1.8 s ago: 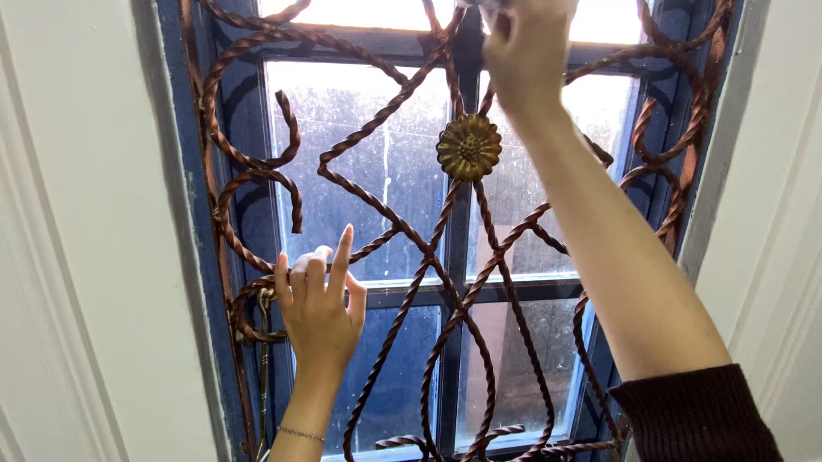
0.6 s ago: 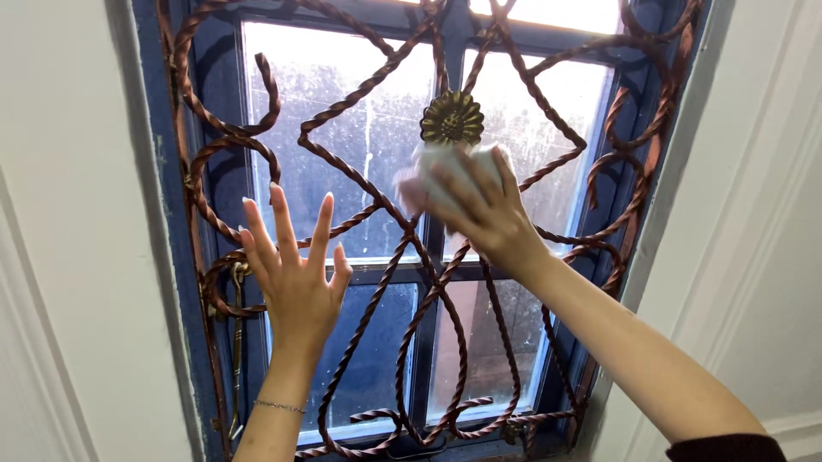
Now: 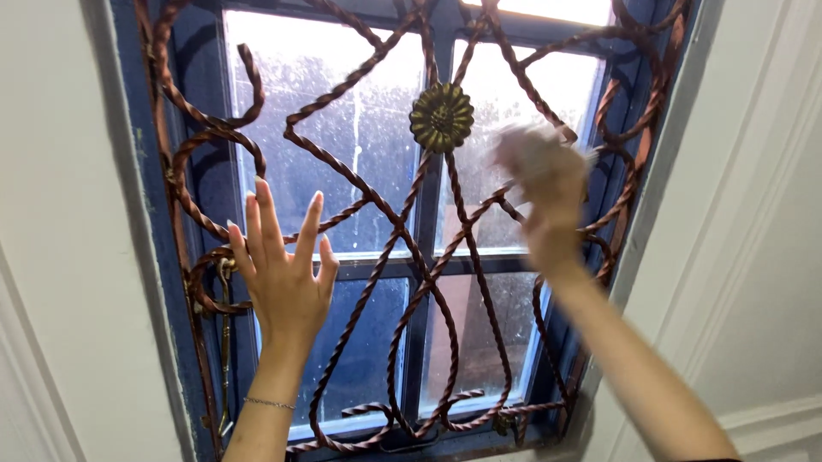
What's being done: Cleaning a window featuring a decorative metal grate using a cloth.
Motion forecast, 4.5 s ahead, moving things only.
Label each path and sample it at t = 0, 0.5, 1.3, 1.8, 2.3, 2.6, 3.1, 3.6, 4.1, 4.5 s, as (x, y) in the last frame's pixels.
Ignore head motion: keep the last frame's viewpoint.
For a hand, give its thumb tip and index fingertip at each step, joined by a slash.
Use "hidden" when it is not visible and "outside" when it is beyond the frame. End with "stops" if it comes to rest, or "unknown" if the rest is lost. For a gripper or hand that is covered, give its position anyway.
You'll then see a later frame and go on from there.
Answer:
pale green and pink cloth: (539, 157) (622, 169) (533, 243) (455, 292) (534, 237) (415, 316) (536, 258) (455, 323) (425, 292) (476, 265)
left hand: (323, 241)/(319, 196) (335, 239)/(317, 221) (323, 242)/(316, 203) (312, 244)/(310, 199) (318, 251)/(319, 208) (327, 256)/(323, 210) (341, 265)/(333, 217) (346, 265)/(336, 216) (315, 269)/(328, 220) (313, 269)/(330, 220)
right hand: (529, 175)/(517, 166) (623, 212)/(600, 161) (523, 254)/(512, 235) (437, 313)/(417, 306) (539, 261)/(562, 227) (403, 342)/(380, 337) (522, 273)/(557, 257) (448, 337)/(424, 332) (422, 313)/(402, 301) (467, 291)/(448, 257)

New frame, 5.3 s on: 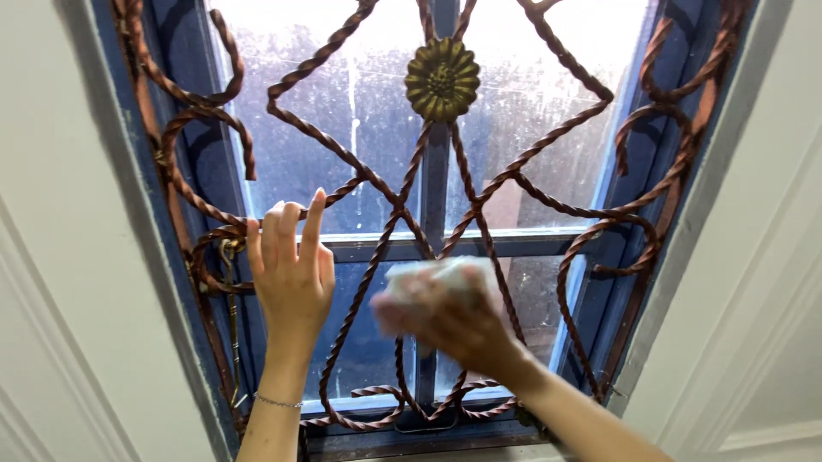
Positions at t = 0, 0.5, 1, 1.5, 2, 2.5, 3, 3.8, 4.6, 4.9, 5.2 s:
pale green and pink cloth: (437, 290) (530, 222) (424, 285) (480, 278) (575, 295) (489, 359) (554, 310) (514, 263) (513, 261) (448, 330) (503, 266)
left hand: (315, 244)/(316, 194) (318, 237)/(314, 193) (317, 242)/(308, 197) (295, 261)/(305, 205) (293, 267)/(305, 209) (294, 266)/(305, 209) (291, 269)/(304, 212) (296, 310)/(318, 273) (304, 309)/(327, 282) (292, 318)/(323, 282) (311, 310)/(324, 286)
right hand: (410, 310)/(381, 311) (528, 248)/(512, 218) (407, 314)/(384, 307) (454, 303)/(448, 287) (562, 315)/(579, 294) (465, 367)/(460, 353) (546, 316)/(554, 302) (512, 282)/(497, 266) (510, 281)/(496, 263) (425, 345)/(399, 343) (492, 289)/(487, 271)

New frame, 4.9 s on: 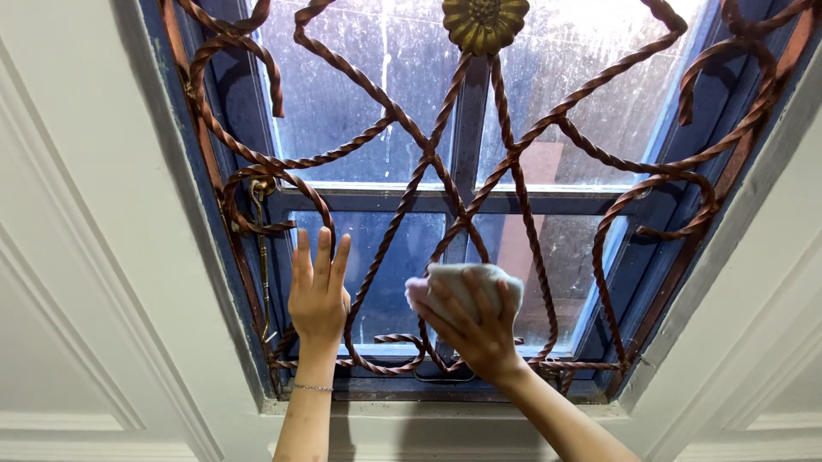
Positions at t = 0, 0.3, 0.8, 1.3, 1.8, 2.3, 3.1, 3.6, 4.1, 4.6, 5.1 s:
pale green and pink cloth: (467, 293) (533, 232) (450, 314) (547, 225) (494, 232) (488, 228) (491, 248) (382, 197) (297, 155) (479, 226) (333, 121)
left hand: (315, 266)/(346, 234) (334, 260)/(346, 237) (348, 265)/(343, 237) (343, 277)/(319, 245) (507, 278)/(486, 232) (519, 273)/(512, 226) (496, 291)/(521, 263) (399, 218)/(388, 177) (310, 181)/(327, 131) (484, 253)/(526, 235) (350, 151)/(345, 103)
right hand: (443, 305)/(416, 300) (519, 255)/(514, 237) (421, 328)/(400, 325) (533, 247)/(523, 226) (589, 216)/(601, 170) (568, 162)/(620, 112) (581, 167)/(601, 121) (580, 168)/(600, 123) (575, 170)/(597, 122) (583, 164)/(604, 115) (588, 165)/(604, 116)

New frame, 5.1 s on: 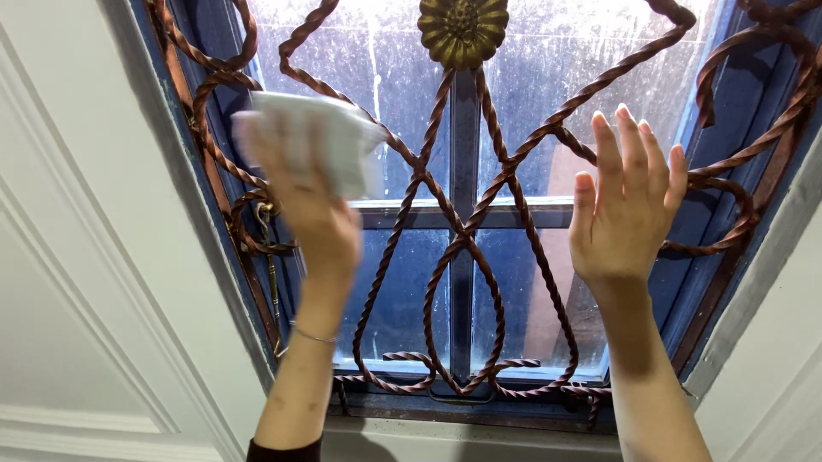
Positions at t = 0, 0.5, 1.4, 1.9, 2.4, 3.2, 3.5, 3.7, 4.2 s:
pale green and pink cloth: (312, 144) (351, 136) (304, 95) (443, 171) (295, 77) (352, 114) (415, 169) (476, 238) (331, 119)
left hand: (337, 170)/(315, 126) (338, 165)/(357, 121) (309, 117)/(317, 84) (445, 174)/(483, 157) (299, 107)/(339, 55) (380, 142)/(415, 118) (441, 196)/(471, 182) (469, 279)/(500, 270) (343, 140)/(378, 114)

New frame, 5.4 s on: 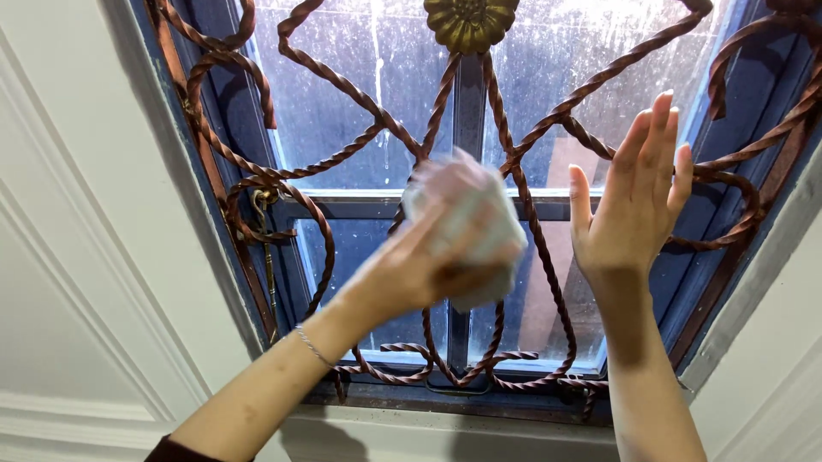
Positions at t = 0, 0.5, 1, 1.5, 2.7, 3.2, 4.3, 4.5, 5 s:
pale green and pink cloth: (465, 225) (288, 102) (465, 211) (404, 173) (434, 261) (305, 186) (287, 142) (287, 144) (275, 142)
left hand: (472, 247)/(512, 247) (322, 142)/(328, 98) (479, 244)/(520, 230) (398, 190)/(445, 163) (429, 273)/(472, 275) (336, 207)/(338, 180) (319, 185)/(289, 119) (351, 182)/(301, 129) (323, 157)/(235, 122)
right hand: (573, 174)/(645, 115) (578, 174)/(644, 113) (595, 173)/(646, 110) (601, 174)/(639, 113) (594, 173)/(614, 116) (588, 172)/(615, 118) (575, 175)/(612, 122) stops

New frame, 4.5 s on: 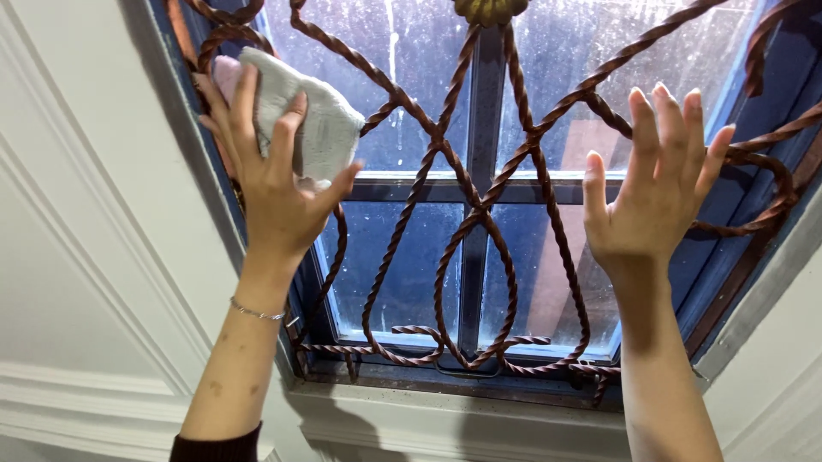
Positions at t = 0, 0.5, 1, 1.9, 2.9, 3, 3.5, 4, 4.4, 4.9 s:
pale green and pink cloth: (293, 118) (281, 116) (525, 220) (490, 213) (466, 240) (408, 180) (399, 174) (374, 175) (385, 201) (394, 230)
left hand: (359, 159)/(308, 103) (330, 133)/(239, 93) (550, 259)/(578, 226) (467, 209)/(511, 193) (479, 267)/(496, 250) (409, 212)/(446, 190) (388, 203)/(407, 172) (380, 206)/(393, 173) (392, 235)/(388, 201) (402, 249)/(418, 233)

